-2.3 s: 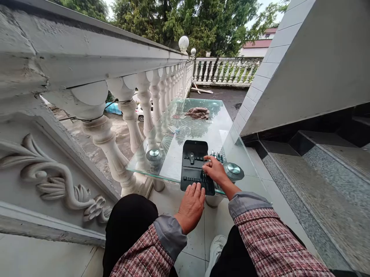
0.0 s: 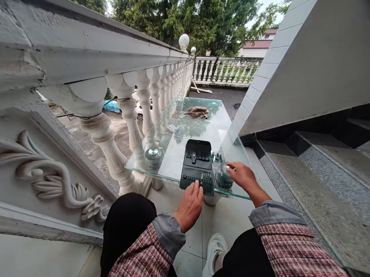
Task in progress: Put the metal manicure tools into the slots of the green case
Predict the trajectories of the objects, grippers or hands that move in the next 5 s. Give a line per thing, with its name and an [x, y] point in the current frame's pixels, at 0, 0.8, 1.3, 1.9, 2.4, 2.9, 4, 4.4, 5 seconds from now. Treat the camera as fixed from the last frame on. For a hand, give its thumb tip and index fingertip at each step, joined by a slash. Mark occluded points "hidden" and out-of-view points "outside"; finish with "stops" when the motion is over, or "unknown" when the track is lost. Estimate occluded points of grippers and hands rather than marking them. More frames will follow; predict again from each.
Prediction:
slim green-handled manicure tool: hidden hidden hidden [225, 179] [222, 173] [215, 167] [204, 167] [205, 172] [205, 175]
left hand: [200, 199]/[202, 187] [200, 200]/[204, 188] [201, 200]/[202, 187] [201, 199]/[201, 187] [202, 203]/[202, 189] [194, 197]/[196, 176] stops
right hand: [227, 169]/[225, 166] [227, 178]/[228, 180] [225, 178]/[225, 180] [228, 180]/[228, 183] [222, 171]/[223, 175] [216, 168]/[215, 161] [204, 164]/[204, 159] [205, 164]/[203, 162] [204, 167]/[203, 169]

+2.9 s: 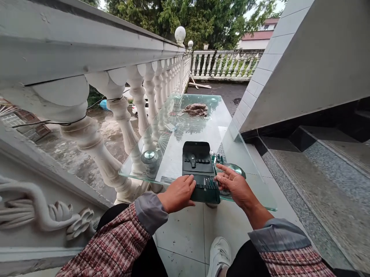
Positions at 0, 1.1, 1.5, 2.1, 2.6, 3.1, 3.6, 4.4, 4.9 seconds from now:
slim green-handled manicure tool: [216, 173] [204, 172] [204, 177] [204, 180] stops
right hand: [216, 175]/[215, 165] [203, 168]/[203, 162] [205, 168]/[202, 165] [204, 171]/[202, 174] [207, 169]/[205, 170] [230, 171]/[231, 173] [231, 177]/[233, 181] [225, 176]/[225, 179] [224, 178]/[226, 181]

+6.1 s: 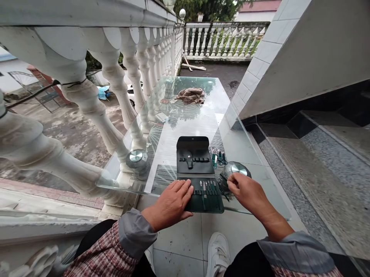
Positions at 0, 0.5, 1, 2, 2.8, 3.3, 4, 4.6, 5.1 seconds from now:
long green manicure tool with silver tip: [225, 179] [208, 180] [200, 180] [200, 187] [201, 193] [197, 196] stops
right hand: [230, 182]/[230, 186] [208, 177]/[205, 171] [200, 175]/[196, 166] [199, 172]/[197, 167] [200, 181]/[196, 183] [232, 167]/[229, 162] [231, 183]/[231, 187] stops

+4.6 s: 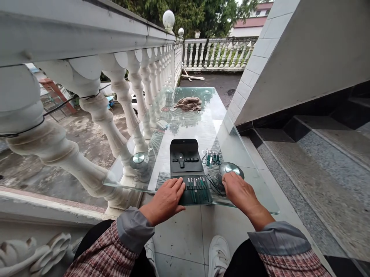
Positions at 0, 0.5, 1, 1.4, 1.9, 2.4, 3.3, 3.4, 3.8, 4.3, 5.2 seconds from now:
thin dark green manicure tool: hidden hidden hidden [229, 194] [239, 197] [218, 176] [191, 180] [190, 181] [190, 183] [190, 185] [189, 188]
right hand: [225, 181]/[225, 185] [225, 181]/[225, 183] [231, 193]/[229, 194] [230, 202]/[226, 195] [238, 202]/[232, 195] [217, 173]/[216, 173] [189, 168]/[190, 162] [188, 170]/[188, 164] [186, 173]/[185, 166] [188, 174]/[186, 176] [236, 169]/[237, 167]

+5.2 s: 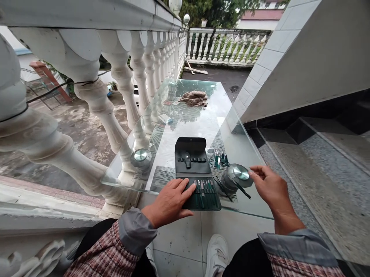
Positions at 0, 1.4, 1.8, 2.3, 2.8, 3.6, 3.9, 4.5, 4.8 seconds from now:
thin dark manicure pick: [243, 190] [243, 190] [243, 189] [244, 188] [231, 178] [244, 165] [252, 166] [206, 175] [193, 177]
left hand: [192, 218]/[196, 186] [192, 217]/[197, 187] [192, 217]/[197, 186] [192, 216]/[196, 184] [194, 217]/[193, 184] [188, 219]/[185, 181] stops
right hand: [249, 172]/[249, 171] [245, 181]/[244, 186] [245, 184]/[245, 189] [247, 185]/[245, 189] [232, 174]/[230, 166] [242, 163]/[243, 152] [252, 165]/[254, 156] [204, 170]/[207, 162] [192, 172]/[192, 165]

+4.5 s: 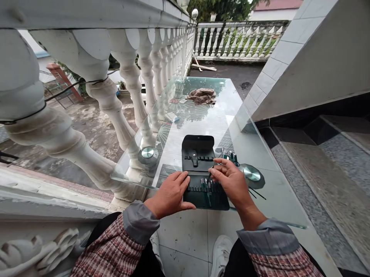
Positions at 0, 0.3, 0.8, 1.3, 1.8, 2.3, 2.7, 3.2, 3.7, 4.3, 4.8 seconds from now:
thin dark manicure pick: [213, 173] [200, 176] [196, 176] [192, 177] [192, 178] hidden hidden hidden hidden hidden hidden
thin dark manicure stick: hidden hidden hidden hidden hidden hidden hidden hidden hidden [229, 185] [201, 178]
left hand: [195, 212]/[192, 179] [195, 212]/[191, 179] [195, 212]/[189, 179] [195, 212]/[191, 178] [193, 210]/[188, 177] [193, 209]/[189, 177] [193, 209]/[188, 177] [193, 210]/[189, 177] [194, 211]/[189, 177] [197, 204]/[192, 173] [194, 188]/[193, 172]
right hand: [211, 168]/[214, 161] [198, 170]/[199, 163] [195, 172]/[195, 164] [193, 172]/[192, 165] [192, 172]/[190, 165] [193, 173]/[191, 166] [194, 174]/[192, 168] [192, 178]/[187, 176] [217, 169]/[210, 162] [232, 185]/[234, 189] [203, 171]/[202, 159]

